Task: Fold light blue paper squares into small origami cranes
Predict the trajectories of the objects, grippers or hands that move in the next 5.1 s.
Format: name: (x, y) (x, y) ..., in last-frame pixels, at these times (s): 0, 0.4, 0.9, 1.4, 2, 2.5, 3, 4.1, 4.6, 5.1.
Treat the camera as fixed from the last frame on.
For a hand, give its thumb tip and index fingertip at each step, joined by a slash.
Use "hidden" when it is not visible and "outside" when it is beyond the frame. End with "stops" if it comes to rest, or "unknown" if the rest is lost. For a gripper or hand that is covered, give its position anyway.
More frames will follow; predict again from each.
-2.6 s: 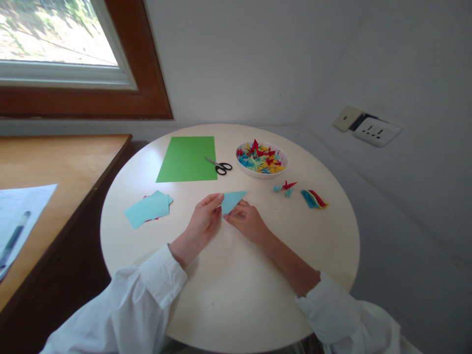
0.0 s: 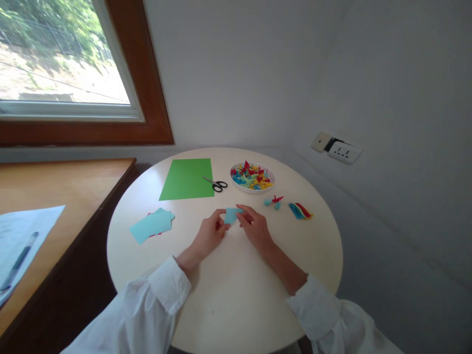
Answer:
left hand: (228, 226)/(230, 215) (228, 224)/(226, 212) (227, 228)/(229, 208) (228, 222)/(231, 219) (216, 220)/(221, 214) (222, 220)/(222, 221) (224, 226)/(225, 225) (230, 223)/(225, 227) stops
right hand: (238, 215)/(234, 205) (238, 216)/(233, 210) (236, 224)/(233, 220) (239, 227)/(236, 225) (239, 221)/(233, 217) (238, 218)/(237, 218) (233, 226)/(236, 224) (230, 226)/(235, 216) (228, 227)/(234, 213) (229, 225)/(234, 212)

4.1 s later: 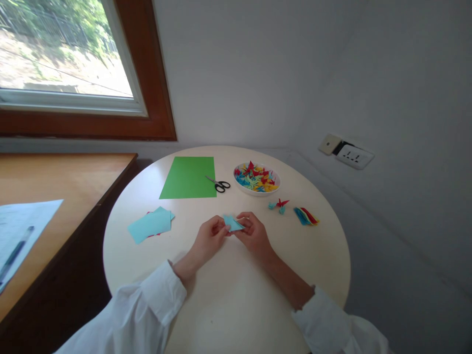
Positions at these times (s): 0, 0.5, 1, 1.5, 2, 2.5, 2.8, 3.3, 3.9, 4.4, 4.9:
right hand: (232, 230)/(238, 220) (230, 231)/(236, 216) (232, 229)/(237, 215) (233, 225)/(237, 214) (235, 224)/(238, 215) (235, 224)/(239, 216) (234, 225)/(237, 216) (233, 224)/(234, 228) stops

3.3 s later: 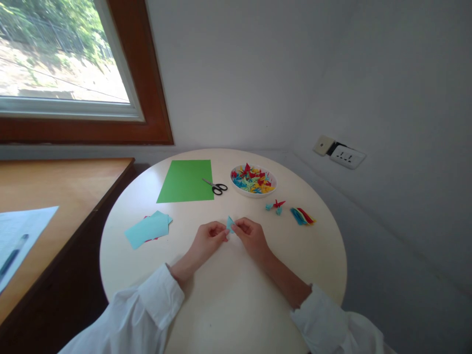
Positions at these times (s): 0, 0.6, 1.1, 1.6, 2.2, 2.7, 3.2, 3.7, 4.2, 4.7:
folded light blue origami paper: (230, 224) (231, 224) (233, 233) (227, 232) (230, 230) stops

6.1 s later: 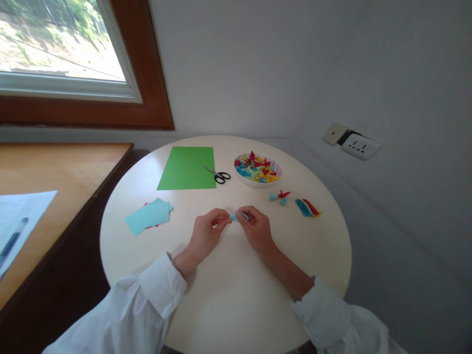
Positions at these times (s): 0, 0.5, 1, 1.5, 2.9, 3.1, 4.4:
folded light blue origami paper: (235, 217) (235, 217) (236, 217) (235, 218) (237, 219) (233, 219) (225, 215)

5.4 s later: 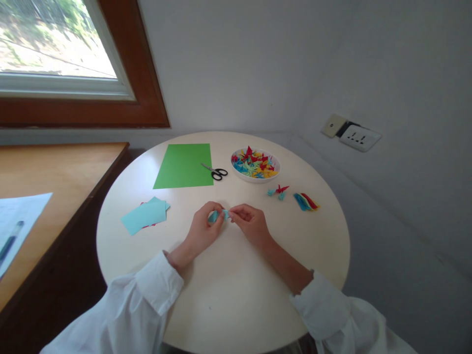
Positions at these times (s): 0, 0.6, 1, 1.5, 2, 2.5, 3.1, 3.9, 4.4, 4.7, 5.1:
folded light blue origami paper: (219, 215) (218, 216) (218, 216) (218, 215) (217, 213) (217, 212) (216, 214) (218, 212) (224, 200) (222, 187) (223, 189)
left hand: (222, 213)/(224, 214) (223, 213)/(223, 215) (223, 214)/(222, 215) (221, 215)/(222, 214) (221, 212)/(221, 211) (219, 211)/(219, 211) (220, 211)/(221, 210) (222, 210)/(223, 208) (221, 201)/(219, 196) (221, 189)/(216, 184) (224, 192)/(216, 187)
right hand: (228, 214)/(229, 214) (228, 214)/(229, 214) (227, 215)/(230, 216) (227, 215)/(230, 214) (227, 214)/(234, 207) (229, 213)/(233, 207) (229, 210)/(233, 208) (228, 210)/(230, 206) (231, 200)/(228, 198) (226, 189)/(224, 184) (225, 191)/(224, 191)

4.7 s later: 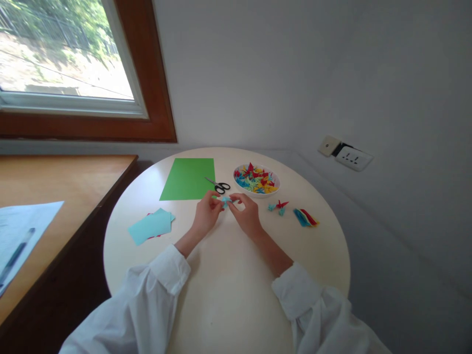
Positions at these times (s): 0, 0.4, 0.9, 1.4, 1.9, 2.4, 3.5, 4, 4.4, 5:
left hand: (225, 203)/(220, 198) (228, 205)/(219, 200) (226, 207)/(218, 201) (224, 205)/(217, 200) (224, 205)/(217, 199) (224, 210)/(220, 200) (229, 208)/(226, 207) (227, 207)/(224, 210) (228, 207)/(226, 210) (224, 206)/(222, 210)
right hand: (229, 202)/(228, 198) (228, 204)/(227, 204) (230, 206)/(227, 208) (230, 207)/(224, 207) (233, 207)/(226, 203) (230, 207)/(233, 209) (227, 210)/(230, 210) (226, 210)/(230, 206) stops

